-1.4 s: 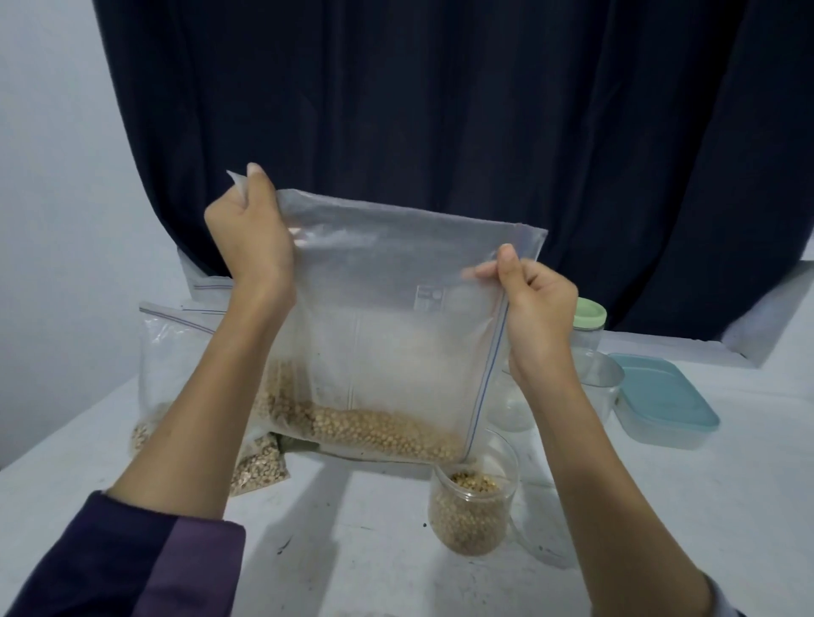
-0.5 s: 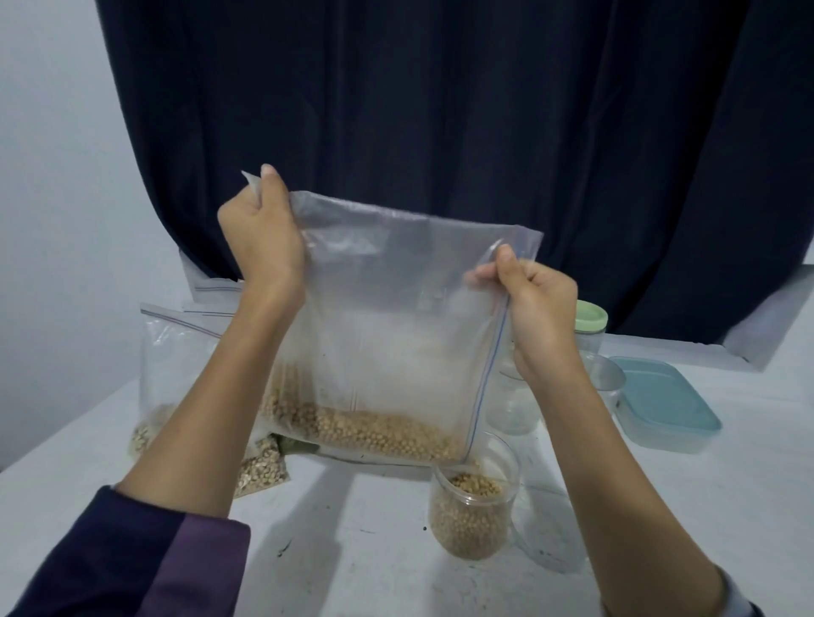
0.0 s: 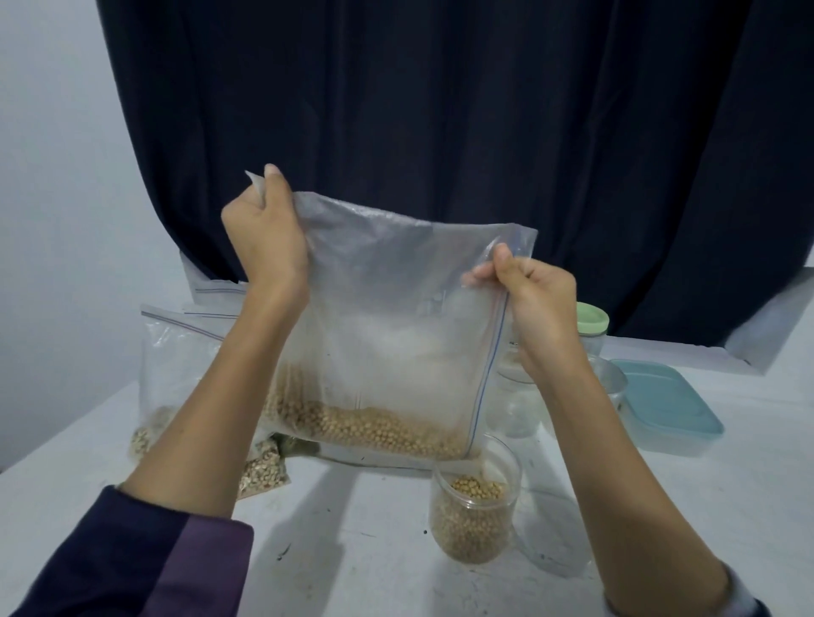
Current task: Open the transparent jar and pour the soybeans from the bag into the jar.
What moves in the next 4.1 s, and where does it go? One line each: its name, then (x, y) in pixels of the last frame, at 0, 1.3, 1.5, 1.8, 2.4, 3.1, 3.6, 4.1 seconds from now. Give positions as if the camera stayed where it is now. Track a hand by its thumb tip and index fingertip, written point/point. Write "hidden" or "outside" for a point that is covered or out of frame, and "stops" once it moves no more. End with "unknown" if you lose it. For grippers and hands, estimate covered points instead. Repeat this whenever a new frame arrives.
left hand: (269, 168)/(267, 217) (249, 152)/(245, 202) (251, 152)/(247, 202) (257, 155)/(256, 204) (273, 153)/(271, 202) (260, 140)/(257, 193) (270, 141)/(272, 194) (275, 144)/(277, 196)

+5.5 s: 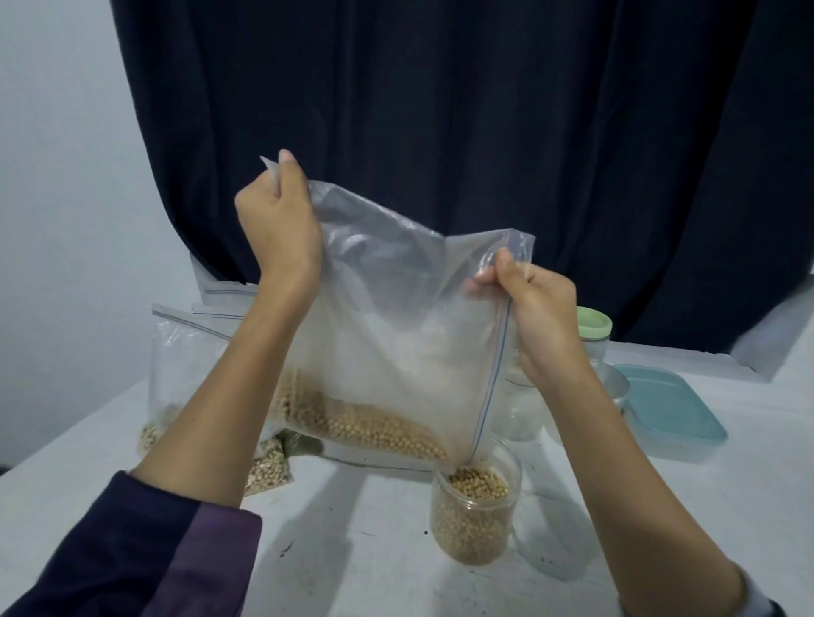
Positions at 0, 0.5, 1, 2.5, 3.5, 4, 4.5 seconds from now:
clear zip bag for soybeans: (390, 336) (398, 333) (394, 337) (407, 333) (393, 326) (402, 326) (405, 329)
left hand: (284, 154)/(282, 205) (288, 159)/(286, 210) (287, 154)/(285, 206) (293, 153)/(289, 204) (285, 143)/(281, 196) (292, 145)/(288, 199) (296, 142)/(293, 193)
right hand: (506, 248)/(482, 273) (519, 248)/(496, 273) (511, 253)/(486, 279) (530, 251)/(506, 275) (504, 247)/(485, 271) (519, 248)/(496, 273) (525, 256)/(502, 281)

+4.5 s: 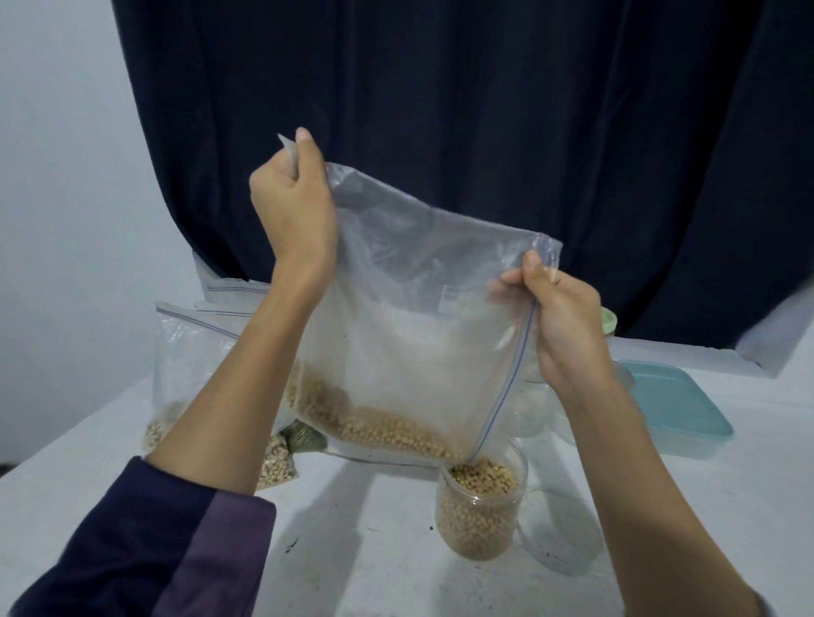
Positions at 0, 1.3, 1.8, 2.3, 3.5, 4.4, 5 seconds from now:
left hand: (301, 135)/(298, 187) (308, 141)/(303, 193) (297, 131)/(299, 189) (306, 153)/(321, 185) (328, 147)/(327, 198) (336, 139)/(331, 191) (340, 137)/(332, 190)
right hand: (532, 251)/(509, 276) (540, 245)/(514, 270) (546, 249)/(516, 273) (557, 253)/(527, 275) (551, 262)/(523, 283) stops

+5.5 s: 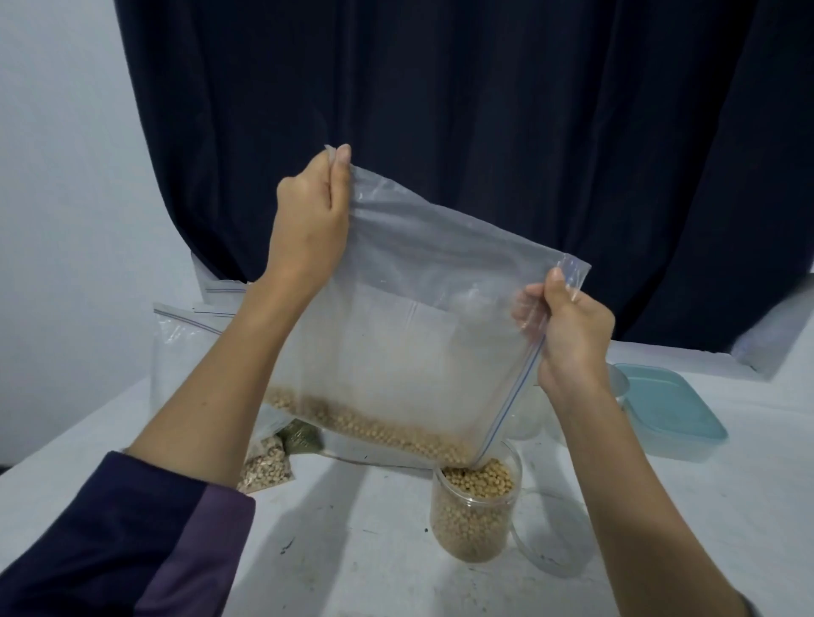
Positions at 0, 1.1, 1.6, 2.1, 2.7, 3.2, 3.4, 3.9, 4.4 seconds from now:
clear zip bag for soybeans: (415, 327) (400, 328) (394, 332) (394, 331) (401, 332) (403, 333) (403, 327) (415, 322) (413, 321)
left hand: (340, 146)/(331, 197) (309, 150)/(302, 202) (309, 160)/(304, 209) (310, 154)/(302, 205) (315, 155)/(308, 207) (323, 157)/(315, 205) (319, 148)/(312, 200) (351, 126)/(336, 179) (353, 123)/(339, 176)
right hand: (551, 268)/(527, 289) (533, 257)/(511, 281) (527, 261)/(505, 286) (527, 260)/(506, 285) (535, 263)/(512, 287) (534, 266)/(513, 288) (539, 262)/(517, 283) (549, 268)/(526, 287) (550, 267)/(523, 288)

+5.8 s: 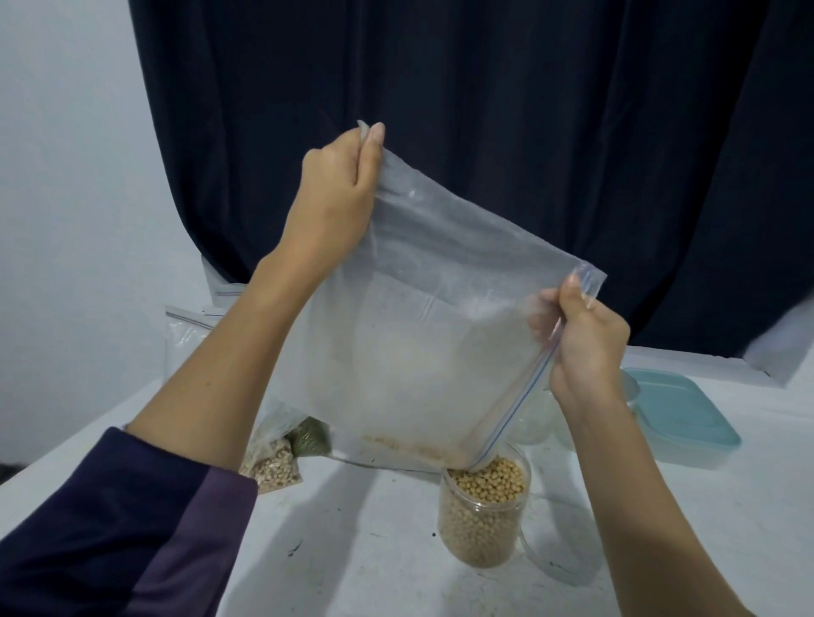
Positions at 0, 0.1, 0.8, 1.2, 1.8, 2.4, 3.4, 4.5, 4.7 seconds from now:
clear zip bag for soybeans: (426, 324) (422, 330) (432, 321) (435, 319) (435, 316) (425, 320) (398, 333) (429, 292) (394, 341)
left hand: (374, 121)/(360, 177) (375, 120)/(361, 176) (385, 104)/(368, 161) (395, 100)/(378, 158) (402, 94)/(385, 152) (393, 94)/(377, 152) (341, 165)/(336, 200) (382, 413)/(377, 336) (379, 361)/(368, 344)
right hand: (565, 273)/(540, 293) (560, 270)/(537, 291) (573, 266)/(547, 287) (573, 269)/(547, 291) (571, 263)/(546, 288) (570, 258)/(544, 281) (508, 268)/(497, 284) (510, 277)/(517, 268) (486, 278)/(492, 275)

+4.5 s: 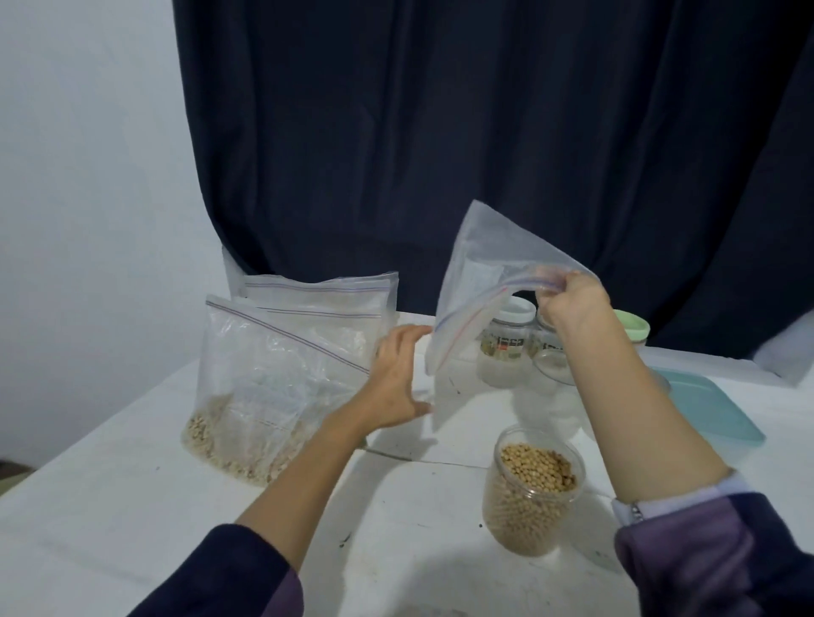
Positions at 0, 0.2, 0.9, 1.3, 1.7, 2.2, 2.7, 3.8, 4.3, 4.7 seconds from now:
clear zip bag for soybeans: (486, 286) (457, 333) (630, 330) (813, 423) outside (763, 611) (763, 586) (768, 606) stops
plastic box with teal lid: (707, 413) (707, 413) (707, 413) (707, 413) (707, 413) (707, 413) (707, 413) (775, 446) stops
left hand: (432, 405)/(427, 329) (435, 353)/(421, 337) (503, 247)/(518, 274) (626, 310)/(653, 331) (651, 417)/(653, 427) (688, 492)/(662, 469) (689, 487)/(647, 451) (692, 500)/(667, 465) (654, 432)/(654, 415) (515, 409)/(511, 400)
right hand: (559, 274)/(567, 265) (537, 275)/(547, 271) (770, 228)/(773, 245) outside outside (794, 499)/(796, 516) (767, 492)/(767, 464) outside/(795, 448) (714, 464)/(686, 448) (597, 539)/(566, 450)

